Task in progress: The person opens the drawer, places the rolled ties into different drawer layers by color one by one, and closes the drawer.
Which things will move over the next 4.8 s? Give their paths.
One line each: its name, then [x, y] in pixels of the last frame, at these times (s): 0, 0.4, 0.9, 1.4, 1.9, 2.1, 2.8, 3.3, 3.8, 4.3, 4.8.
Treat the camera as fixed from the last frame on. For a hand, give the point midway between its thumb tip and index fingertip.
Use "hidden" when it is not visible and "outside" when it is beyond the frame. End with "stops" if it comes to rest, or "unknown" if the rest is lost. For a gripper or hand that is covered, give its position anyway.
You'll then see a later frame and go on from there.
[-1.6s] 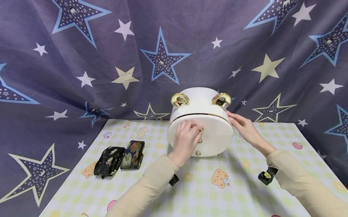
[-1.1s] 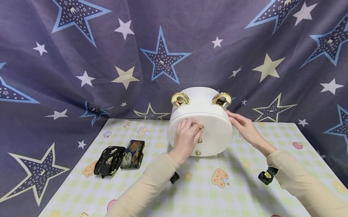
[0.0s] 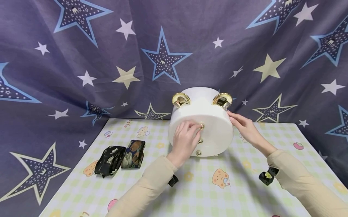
left hand: [196, 128] [195, 131] [196, 137] [197, 140] stops

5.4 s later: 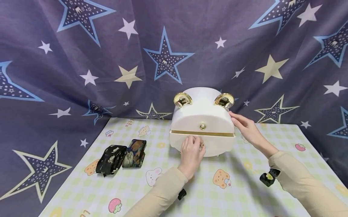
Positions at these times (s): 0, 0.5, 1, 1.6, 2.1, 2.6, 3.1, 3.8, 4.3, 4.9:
white rectangular drawer with gold knob: [203, 142] [203, 143] [203, 145] [203, 146] [204, 149] [204, 150] [204, 152] stops
left hand: [198, 144] [199, 147] [199, 151] [199, 155] [200, 158] [200, 162] [200, 165] [200, 169] stops

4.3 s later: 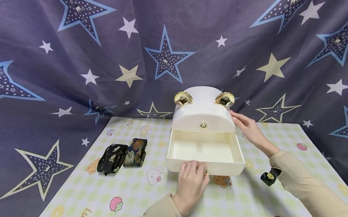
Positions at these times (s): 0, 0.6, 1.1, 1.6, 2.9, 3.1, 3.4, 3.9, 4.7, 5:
left hand: [201, 170] [202, 170] [202, 171] [197, 175] [160, 173] [156, 169] [151, 165] [144, 158] [136, 151] [135, 149]

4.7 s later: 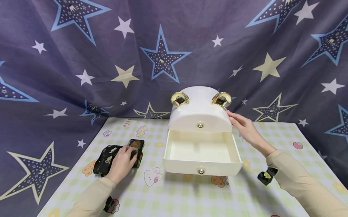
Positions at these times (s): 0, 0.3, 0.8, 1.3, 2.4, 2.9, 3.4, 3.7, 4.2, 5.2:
left hand: [133, 151] [132, 150] [129, 148] [127, 148] [130, 150] [131, 150] [133, 149] [134, 148] stops

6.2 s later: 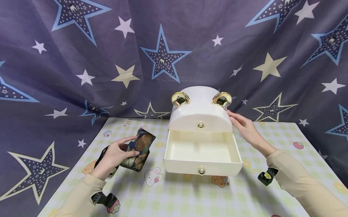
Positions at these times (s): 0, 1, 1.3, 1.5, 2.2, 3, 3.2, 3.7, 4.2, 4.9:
folded blue and brown patterned tie: [138, 150] [152, 142] [160, 140] [165, 139] [183, 139] [195, 144] [196, 146] [200, 148] stops
left hand: [135, 143] [149, 135] [157, 132] [162, 132] [181, 134] [193, 141] [194, 143] [199, 144] stops

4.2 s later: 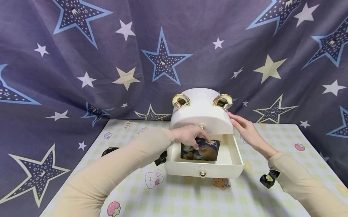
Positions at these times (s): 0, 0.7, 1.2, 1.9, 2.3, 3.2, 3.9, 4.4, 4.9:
left hand: [199, 145] [199, 146] [197, 144] [196, 144] [195, 147] [193, 156] [195, 165] [198, 174] [200, 175]

